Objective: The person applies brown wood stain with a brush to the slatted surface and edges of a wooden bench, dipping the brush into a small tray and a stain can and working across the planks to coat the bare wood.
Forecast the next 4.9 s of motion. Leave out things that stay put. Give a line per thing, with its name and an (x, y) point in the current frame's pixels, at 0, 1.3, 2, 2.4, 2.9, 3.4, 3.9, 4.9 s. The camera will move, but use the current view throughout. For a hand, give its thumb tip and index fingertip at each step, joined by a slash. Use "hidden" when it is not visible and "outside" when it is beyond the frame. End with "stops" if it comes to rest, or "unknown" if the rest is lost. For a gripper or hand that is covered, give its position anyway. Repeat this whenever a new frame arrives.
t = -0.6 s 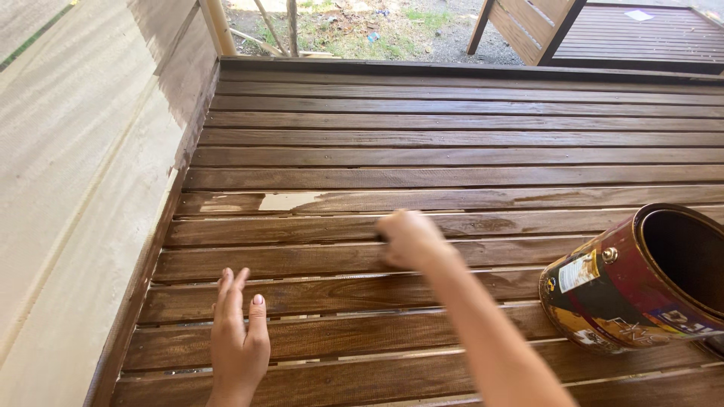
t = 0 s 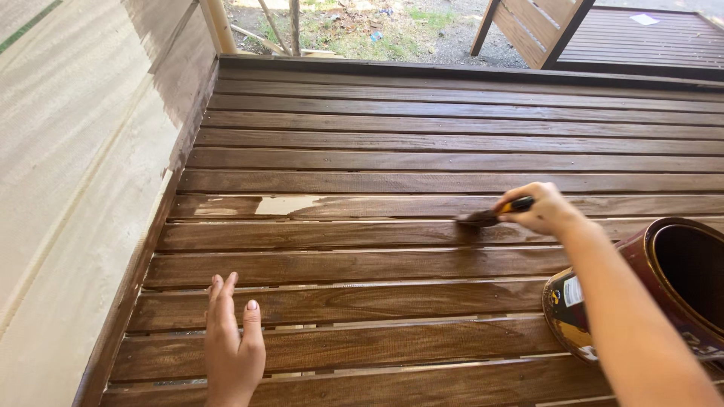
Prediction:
paintbrush with black and yellow handle: (496, 213) (473, 203) (402, 209) (375, 218) (620, 234) (640, 258) (712, 258) outside
left hand: (250, 302)/(232, 276) (239, 292)/(219, 266) (237, 299)/(222, 275) (262, 297)/(246, 271) (403, 284)/(387, 246) (568, 328)/(539, 281) (565, 321)/(534, 277) (528, 316)/(498, 274)
right hand: (500, 219)/(489, 208) (468, 195)/(467, 195) (398, 223)/(396, 209) (355, 246)/(365, 227) (632, 238)/(637, 241) (638, 274)/(622, 249) (709, 273)/(683, 249) outside

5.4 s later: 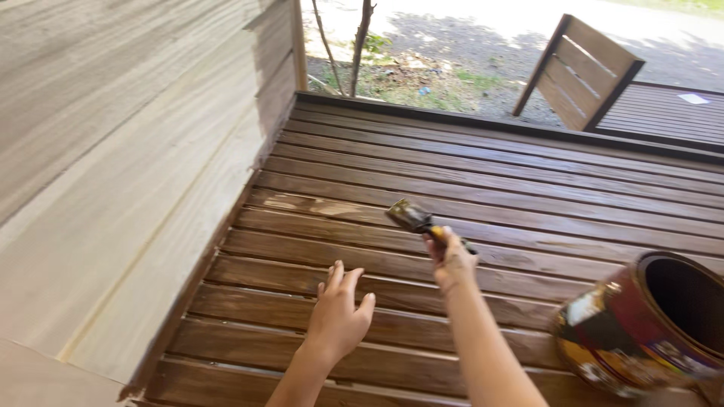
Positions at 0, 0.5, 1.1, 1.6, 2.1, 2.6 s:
paintbrush with black and yellow handle: (430, 227) (334, 205) (349, 203) (430, 223) (283, 193) (327, 198)
left hand: (370, 295)/(358, 271) (300, 270)/(290, 250) (293, 261)/(284, 245) (290, 266)/(280, 251) (265, 259)/(253, 243) (265, 259)/(254, 243)
right hand: (445, 217)/(439, 221) (340, 193)/(352, 201) (358, 195)/(358, 196) (436, 220)/(438, 222) (284, 183)/(286, 188) (333, 190)/(332, 194)

